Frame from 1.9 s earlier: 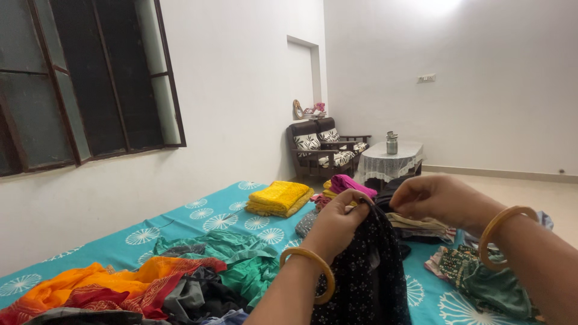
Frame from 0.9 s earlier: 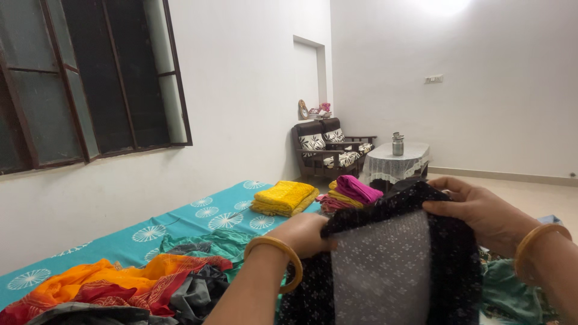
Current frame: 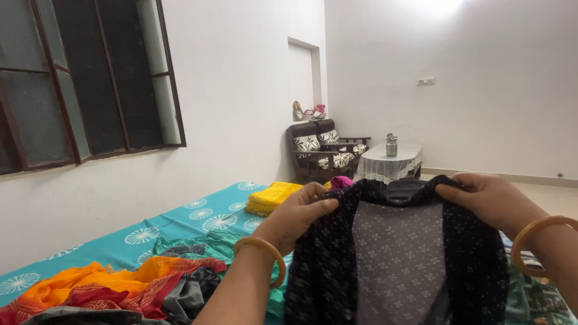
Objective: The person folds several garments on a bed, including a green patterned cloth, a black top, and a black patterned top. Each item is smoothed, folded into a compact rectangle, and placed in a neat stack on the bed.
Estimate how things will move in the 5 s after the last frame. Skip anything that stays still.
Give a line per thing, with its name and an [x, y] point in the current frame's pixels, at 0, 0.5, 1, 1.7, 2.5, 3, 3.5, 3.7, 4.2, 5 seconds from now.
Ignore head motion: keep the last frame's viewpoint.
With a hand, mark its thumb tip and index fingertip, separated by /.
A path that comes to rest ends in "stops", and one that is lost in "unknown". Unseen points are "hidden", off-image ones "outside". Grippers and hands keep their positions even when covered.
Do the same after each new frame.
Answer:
black patterned top: [396, 257] [377, 265] [375, 266] [408, 254] [418, 237] [425, 242] [416, 249] [424, 249] [415, 252] [429, 243]
left hand: [339, 209]/[337, 207] [319, 214]/[313, 208] [378, 211]/[364, 201] [382, 225]/[376, 211] [376, 226]/[369, 224] [361, 214]/[365, 208] [374, 211]/[380, 224] [377, 213]/[379, 227] [369, 232]/[360, 218] [423, 274]/[399, 252]
right hand: [437, 193]/[447, 193] [417, 210]/[429, 198] [384, 181]/[377, 191] [402, 187]/[399, 190] [432, 179]/[437, 189] [429, 180]/[434, 184] [415, 182]/[416, 190] [416, 187]/[417, 195] [420, 192]/[428, 196] [426, 168]/[425, 174]

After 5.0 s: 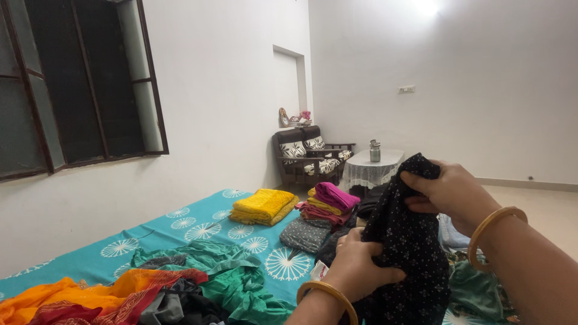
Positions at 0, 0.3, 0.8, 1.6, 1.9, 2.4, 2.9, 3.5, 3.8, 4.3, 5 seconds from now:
black patterned top: [408, 248] [417, 254] [420, 244] [338, 214] [338, 214] [340, 217] [281, 210] outside outside outside outside
left hand: [402, 280]/[380, 258] [397, 259]/[389, 257] [383, 277]/[381, 257] [260, 202]/[259, 191] [246, 194]/[251, 197] [255, 211]/[253, 210] [212, 182]/[209, 191] outside outside outside outside
right hand: [404, 175]/[404, 180] [421, 179]/[422, 184] [435, 151]/[434, 161] [379, 133]/[380, 137] [374, 146]/[382, 157] [355, 143]/[357, 145] [335, 117]/[329, 113] outside outside outside outside

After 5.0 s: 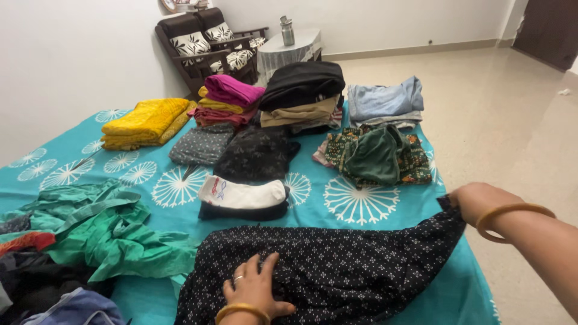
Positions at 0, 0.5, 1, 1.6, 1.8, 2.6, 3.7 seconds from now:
black patterned top: [325, 271] [324, 279] [304, 273] [278, 264] [270, 279] [263, 276] [303, 290]
left hand: [286, 306]/[268, 256] [229, 270]/[241, 247] [373, 306]/[333, 247] [258, 237]/[261, 227] [199, 261]/[203, 262] [309, 324]/[314, 286] outside/[379, 315]
right hand: [466, 209]/[454, 209] [464, 210]/[454, 206] [440, 190]/[426, 191] [315, 213]/[312, 195] [323, 237]/[319, 218] [327, 262]/[331, 245] [357, 262]/[353, 252]

